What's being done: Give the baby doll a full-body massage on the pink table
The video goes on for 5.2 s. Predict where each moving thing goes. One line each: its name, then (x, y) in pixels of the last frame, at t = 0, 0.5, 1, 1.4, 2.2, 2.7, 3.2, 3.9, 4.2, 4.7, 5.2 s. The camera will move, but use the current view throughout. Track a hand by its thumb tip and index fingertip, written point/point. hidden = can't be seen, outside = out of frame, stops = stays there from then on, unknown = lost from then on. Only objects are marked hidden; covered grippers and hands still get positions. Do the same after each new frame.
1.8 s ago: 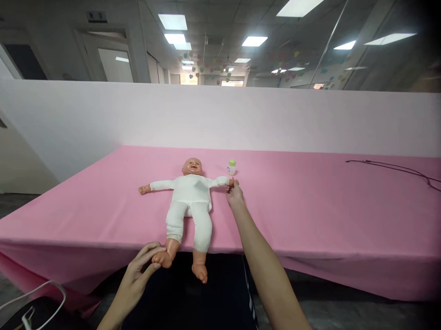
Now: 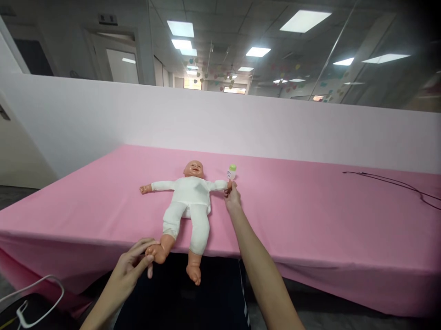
left hand: (154, 249)/(159, 244) (180, 191)/(182, 194) (153, 256)/(156, 247) (168, 207)/(169, 201) (160, 236)/(163, 229) (168, 203)/(170, 201) (168, 260)/(170, 250) (155, 227)/(157, 227) (157, 191)/(148, 182) (156, 184)/(152, 183) (176, 171)/(177, 172)
right hand: (233, 177)/(228, 183) (206, 184)/(203, 188) (231, 181)/(228, 185) (208, 183)/(206, 187) (221, 176)/(217, 178) (219, 178)/(215, 181) (235, 184)/(236, 189) (207, 217)/(205, 210) (197, 257)/(201, 229) (208, 257)/(215, 236) (215, 208)/(211, 201)

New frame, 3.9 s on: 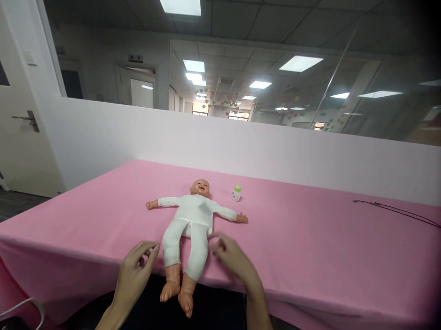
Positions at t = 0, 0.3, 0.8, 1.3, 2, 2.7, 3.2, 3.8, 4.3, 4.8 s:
left hand: (158, 246)/(159, 246) (161, 207)/(154, 197) (162, 200)/(157, 198) (182, 188)/(182, 190) (168, 188)/(170, 196) (168, 187)/(170, 194) (189, 199)/(188, 198) (185, 196)/(184, 196) (168, 187)/(169, 197) (187, 199)/(186, 201)
right hand: (210, 240)/(209, 231) (199, 285)/(204, 253) (210, 286)/(218, 263) (221, 230)/(216, 222) (205, 261)/(204, 247) (191, 271)/(192, 257) (191, 215)/(192, 212) (195, 228)/(196, 223) (188, 312)/(185, 289) (182, 240)/(184, 231)

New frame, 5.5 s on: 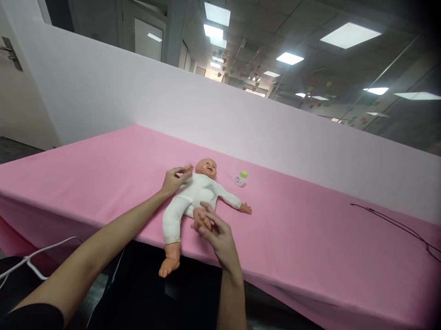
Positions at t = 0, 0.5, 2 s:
left hand: (190, 172)/(189, 175) (177, 161)/(175, 172) (162, 168)/(163, 167)
right hand: (196, 229)/(195, 215) (190, 289)/(183, 261) outside/(199, 288)

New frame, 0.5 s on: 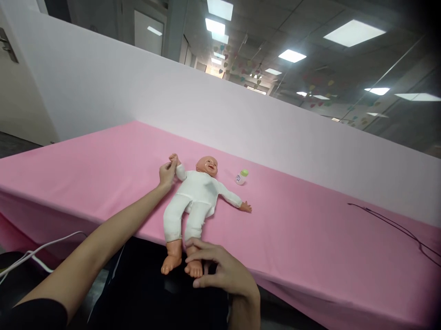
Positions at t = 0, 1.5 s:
left hand: (178, 159)/(176, 169) (162, 165)/(164, 164)
right hand: (191, 286)/(185, 258) (224, 329)/(200, 284)

